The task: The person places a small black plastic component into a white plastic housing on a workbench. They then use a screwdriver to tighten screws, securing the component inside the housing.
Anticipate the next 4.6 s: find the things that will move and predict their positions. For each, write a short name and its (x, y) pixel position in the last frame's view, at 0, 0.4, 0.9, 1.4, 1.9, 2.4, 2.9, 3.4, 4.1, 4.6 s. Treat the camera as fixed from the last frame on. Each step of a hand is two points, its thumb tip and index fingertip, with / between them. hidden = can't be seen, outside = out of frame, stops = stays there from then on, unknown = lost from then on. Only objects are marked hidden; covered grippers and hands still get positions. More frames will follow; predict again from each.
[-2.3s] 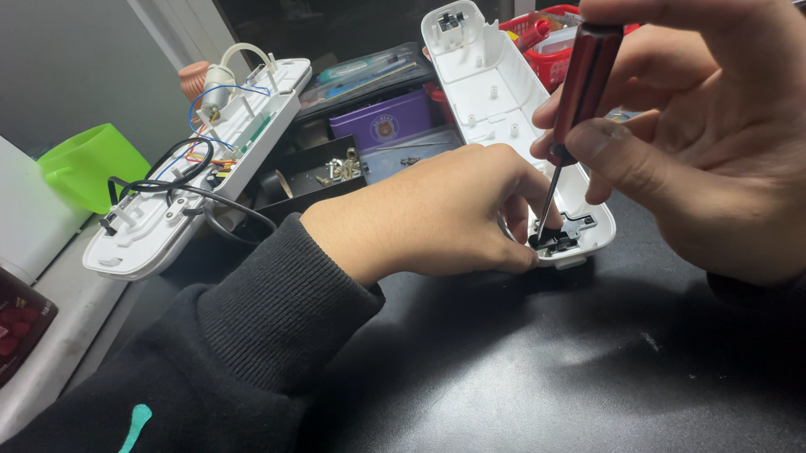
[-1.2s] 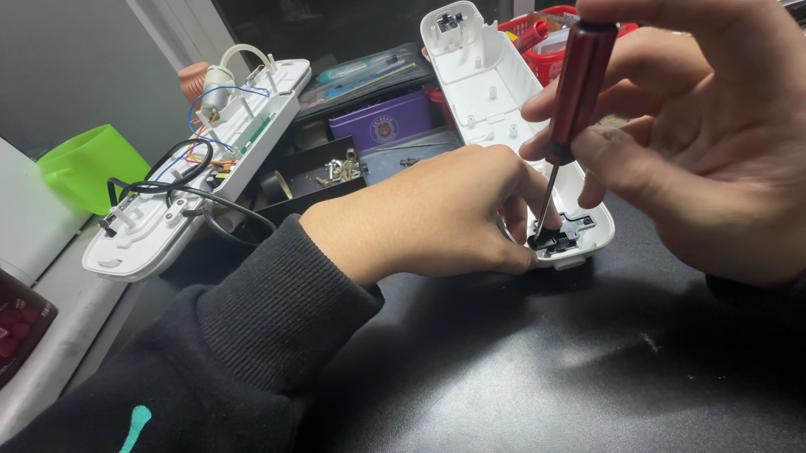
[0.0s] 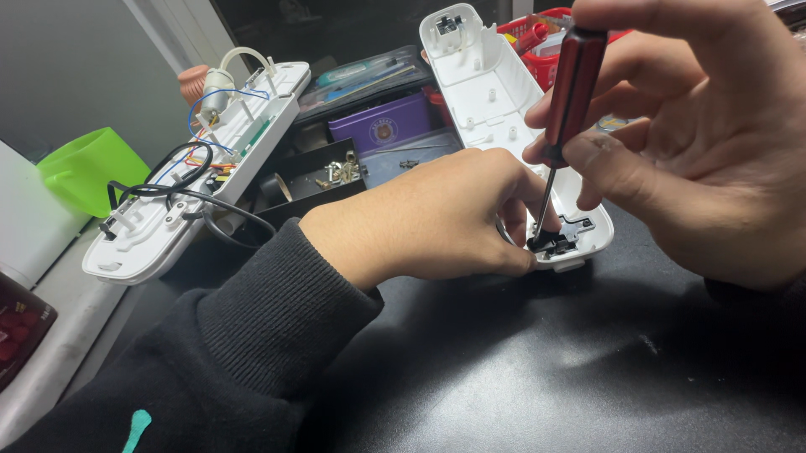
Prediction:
right hand: (569, 144)/(592, 14) (568, 143)/(590, 15) (566, 143)/(597, 11) (565, 142)/outside (554, 156)/(590, 13) (553, 158)/(587, 20) (560, 157)/(598, 15) (556, 158)/(589, 18) (556, 158)/(587, 24) (574, 136)/outside

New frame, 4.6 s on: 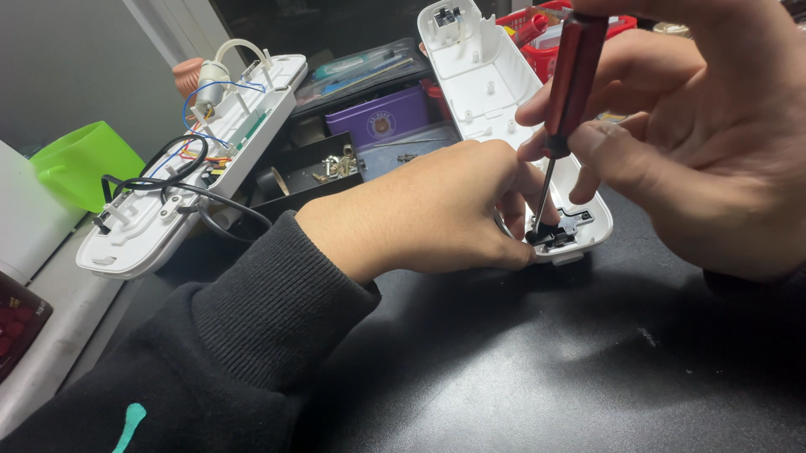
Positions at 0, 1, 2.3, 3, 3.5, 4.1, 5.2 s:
right hand: (575, 126)/outside (557, 148)/outside (570, 135)/(585, 3) (570, 132)/outside (572, 132)/outside (556, 149)/outside (572, 125)/outside

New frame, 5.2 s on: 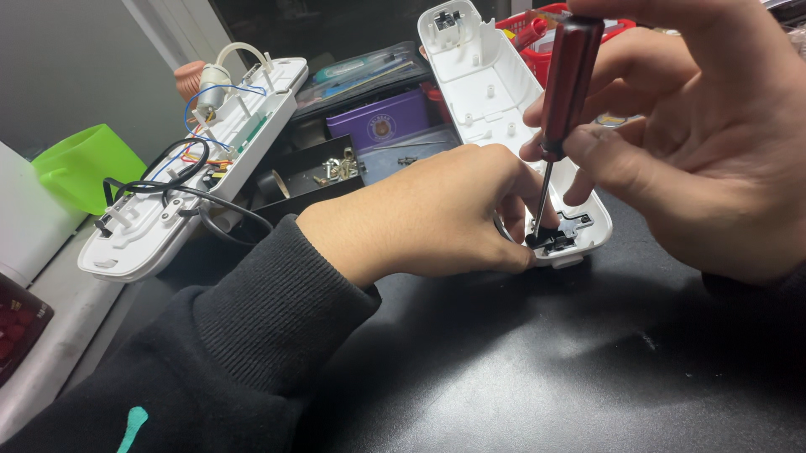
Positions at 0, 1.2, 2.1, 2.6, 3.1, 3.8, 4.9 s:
right hand: (571, 130)/outside (554, 151)/(586, 2) (553, 154)/(582, 7) (572, 129)/(580, 4) (555, 145)/(585, 7) (554, 151)/(587, 2) (555, 147)/outside

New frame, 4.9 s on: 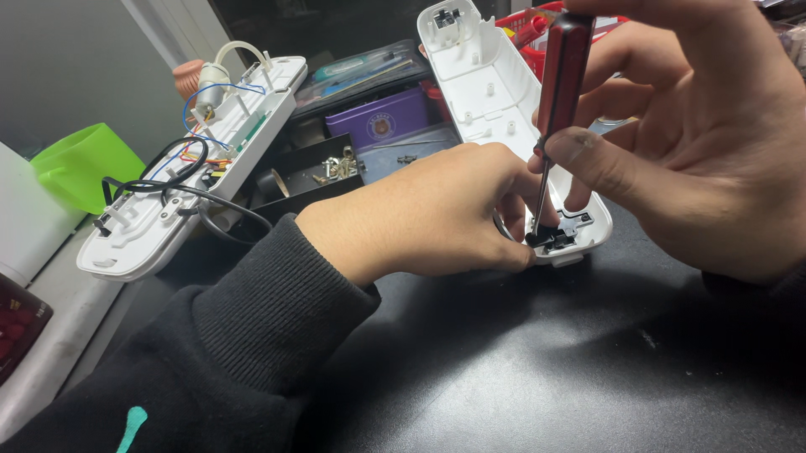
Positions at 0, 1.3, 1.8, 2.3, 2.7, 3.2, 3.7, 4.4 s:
right hand: (555, 144)/outside (559, 135)/(581, 3) (558, 141)/(583, 3) (556, 141)/(582, 4) (552, 144)/outside (552, 148)/outside (542, 156)/(597, 5) (569, 128)/outside

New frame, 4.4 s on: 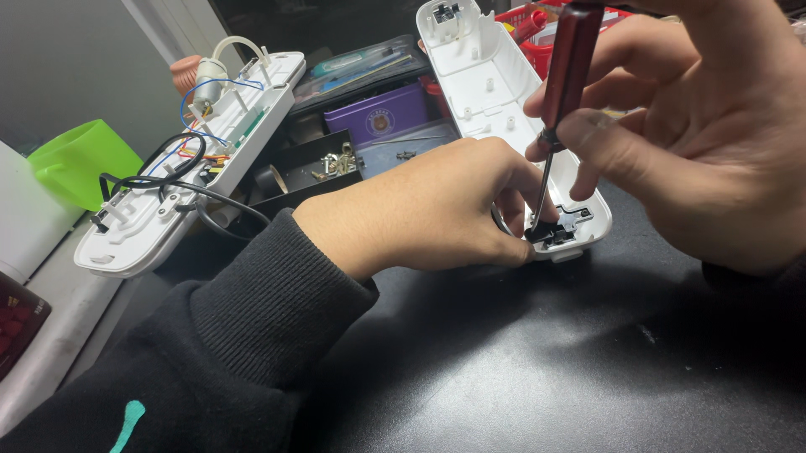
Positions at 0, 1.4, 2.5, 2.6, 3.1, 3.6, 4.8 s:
right hand: (570, 122)/outside (558, 126)/outside (576, 120)/outside (582, 115)/outside (564, 126)/outside (552, 136)/outside (557, 140)/outside

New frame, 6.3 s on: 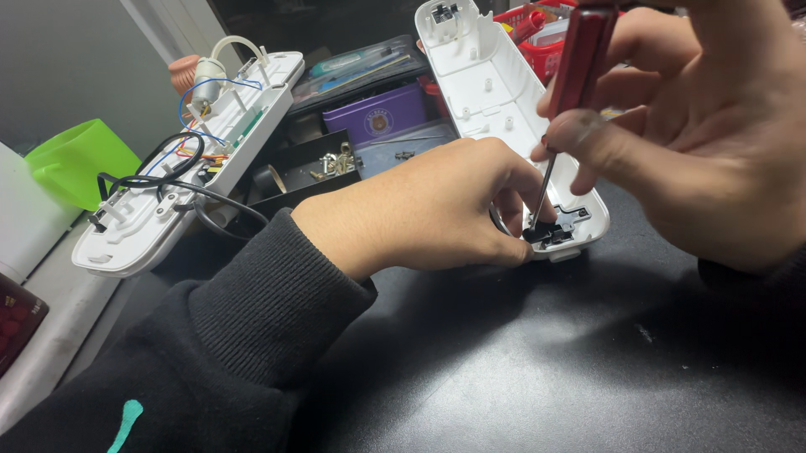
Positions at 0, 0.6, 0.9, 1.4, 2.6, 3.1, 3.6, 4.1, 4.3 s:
red-handled screwdriver: (565, 106) (555, 106) (555, 106) (558, 104) (563, 109) (567, 111) (686, 26) (680, 25) (674, 26)
left hand: (518, 252)/(547, 232) (519, 254)/(546, 234) (520, 255)/(547, 233) (517, 254)/(548, 231) (524, 255)/(552, 232) (525, 255)/(552, 233) (578, 258)/(547, 229) (579, 265)/(543, 227) (568, 232)/(540, 204)
right hand: (561, 124)/outside (561, 120)/outside (552, 130)/outside (553, 127)/(559, 17) (554, 138)/(577, 45) (558, 136)/(580, 49) outside/(694, 5) outside (665, 10)/outside

